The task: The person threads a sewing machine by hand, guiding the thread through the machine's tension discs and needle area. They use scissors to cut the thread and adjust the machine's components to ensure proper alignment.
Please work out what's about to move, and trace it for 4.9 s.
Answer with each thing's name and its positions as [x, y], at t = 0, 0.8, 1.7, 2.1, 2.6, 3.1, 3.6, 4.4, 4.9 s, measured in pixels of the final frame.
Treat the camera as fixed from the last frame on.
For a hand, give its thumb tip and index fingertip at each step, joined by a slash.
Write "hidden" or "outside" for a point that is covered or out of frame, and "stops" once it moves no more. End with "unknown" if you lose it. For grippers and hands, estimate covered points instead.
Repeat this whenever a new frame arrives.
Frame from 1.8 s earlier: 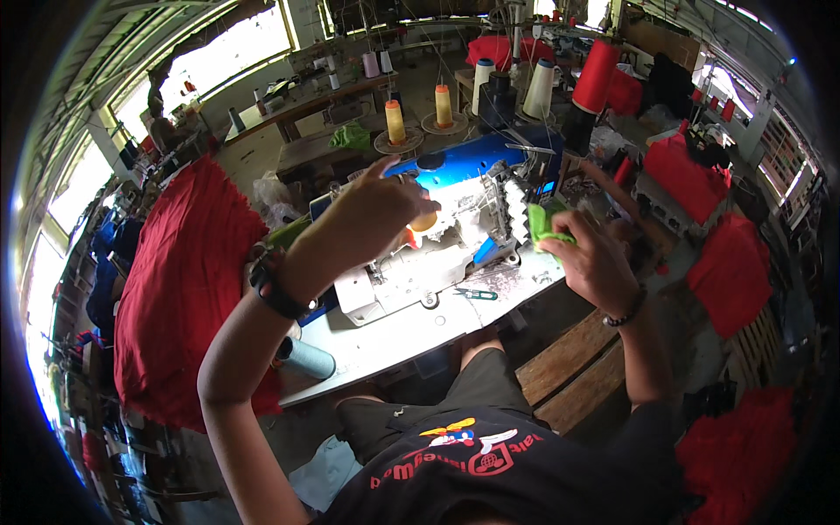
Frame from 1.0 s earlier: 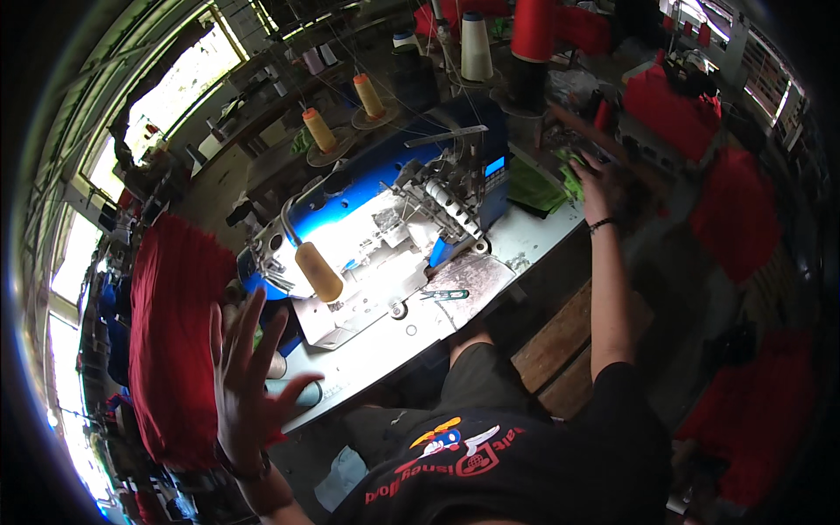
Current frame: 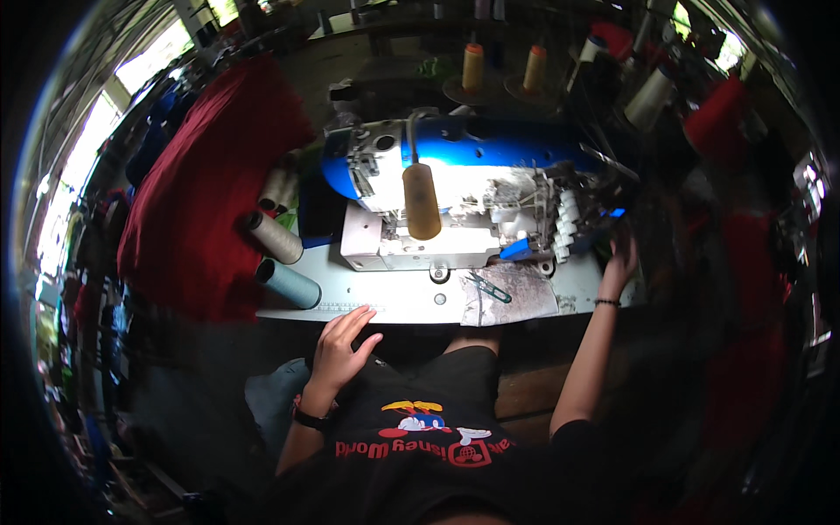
left hand: [377, 336]/[372, 313] [390, 330]/[399, 320] [371, 298]/[355, 273] [369, 295]/[351, 272] [369, 296]/[353, 270] [371, 292]/[355, 267] [378, 292]/[359, 266] outside/[566, 518] outside
right hand: [620, 238]/[623, 227] [400, 198]/[431, 133] [620, 205]/[615, 196] [621, 208]/[617, 198] [616, 204]/[612, 194] [633, 192]/[628, 180] [526, 278]/[528, 268] [495, 316]/[500, 315] [460, 336]/[466, 333]

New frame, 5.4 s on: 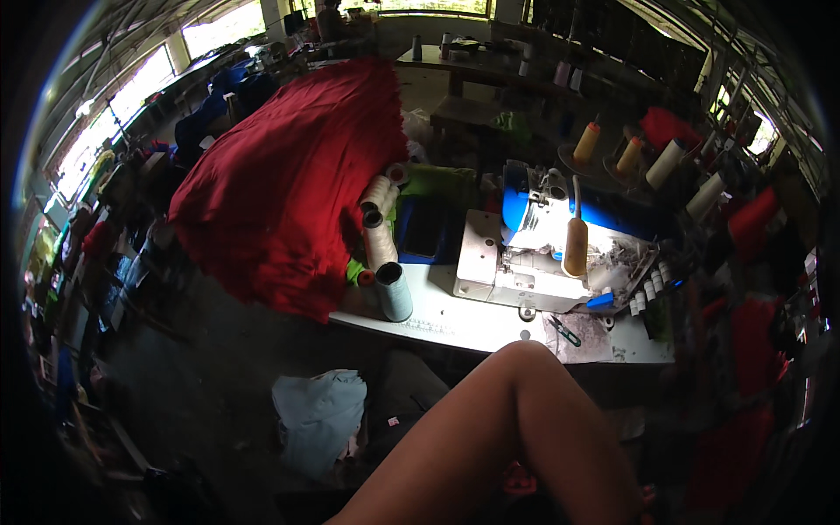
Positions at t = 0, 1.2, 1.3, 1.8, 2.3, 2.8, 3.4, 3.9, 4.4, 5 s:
right hand: [530, 368]/[533, 366] [548, 291]/[550, 285] [548, 285]/[550, 281] [543, 281]/[546, 278] [533, 278]/[537, 276] [539, 276]/[538, 272] [535, 277]/[535, 276] [536, 273]/[534, 271] [565, 294]/[567, 287] [546, 350]/[549, 342]

